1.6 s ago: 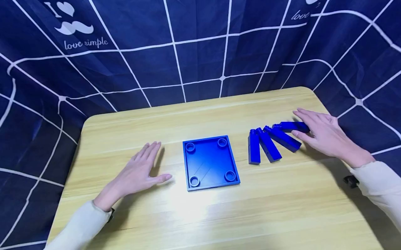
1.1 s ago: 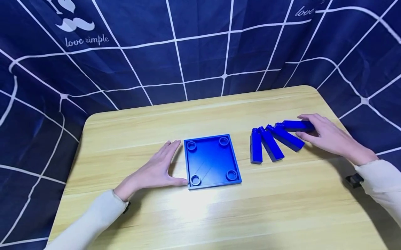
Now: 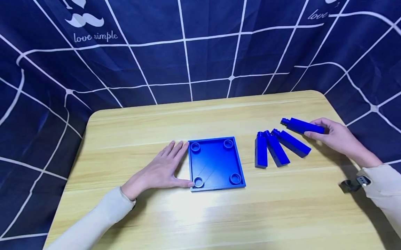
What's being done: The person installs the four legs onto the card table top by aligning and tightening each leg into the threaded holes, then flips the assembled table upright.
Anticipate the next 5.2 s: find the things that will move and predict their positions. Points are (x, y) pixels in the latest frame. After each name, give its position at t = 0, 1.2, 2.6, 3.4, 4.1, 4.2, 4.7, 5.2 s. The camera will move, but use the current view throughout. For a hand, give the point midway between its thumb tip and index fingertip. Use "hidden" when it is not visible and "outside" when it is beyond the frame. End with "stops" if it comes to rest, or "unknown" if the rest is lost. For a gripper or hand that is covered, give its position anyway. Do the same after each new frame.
blue square table leg: (304, 126) (312, 109) (261, 122) (238, 126) (218, 129) (216, 130) (202, 133) (199, 135)
right hand: (316, 130) (325, 113) (272, 119) (246, 124) (225, 125) (223, 127) (210, 128) (204, 134)

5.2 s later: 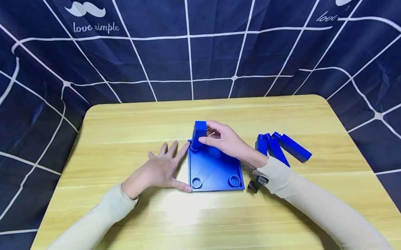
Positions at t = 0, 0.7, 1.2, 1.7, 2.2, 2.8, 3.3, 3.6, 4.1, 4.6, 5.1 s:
right hand: (204, 134) (203, 136) (203, 134) (201, 139) stops

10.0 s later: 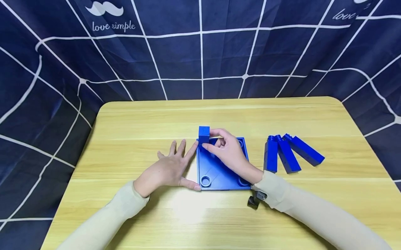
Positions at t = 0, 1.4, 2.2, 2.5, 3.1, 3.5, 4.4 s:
blue square table leg: (305, 150) (305, 150) (305, 150) (305, 150) (305, 150) (305, 150) (304, 142)
right hand: (211, 139) (244, 129) (276, 132) (289, 134) (303, 141) (317, 143) (317, 149)

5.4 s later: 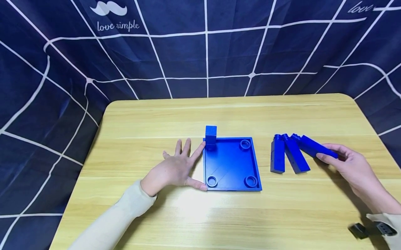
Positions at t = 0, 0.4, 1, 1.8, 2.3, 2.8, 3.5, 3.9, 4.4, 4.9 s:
blue square table leg: (316, 149) (316, 147) (330, 144) (331, 143) (326, 144) (319, 135) (276, 130) (265, 128) (257, 134) (256, 134)
right hand: (324, 153) (329, 150) (345, 146) (346, 147) (339, 142) (331, 134) (291, 129) (276, 126) (264, 130) (263, 129)

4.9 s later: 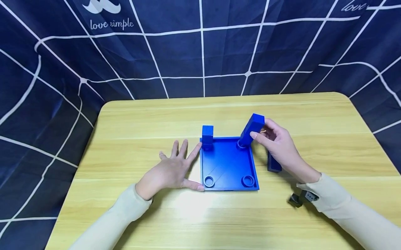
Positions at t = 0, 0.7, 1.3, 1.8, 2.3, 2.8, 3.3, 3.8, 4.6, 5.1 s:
right hand: (259, 128) (258, 140) (253, 135) stops

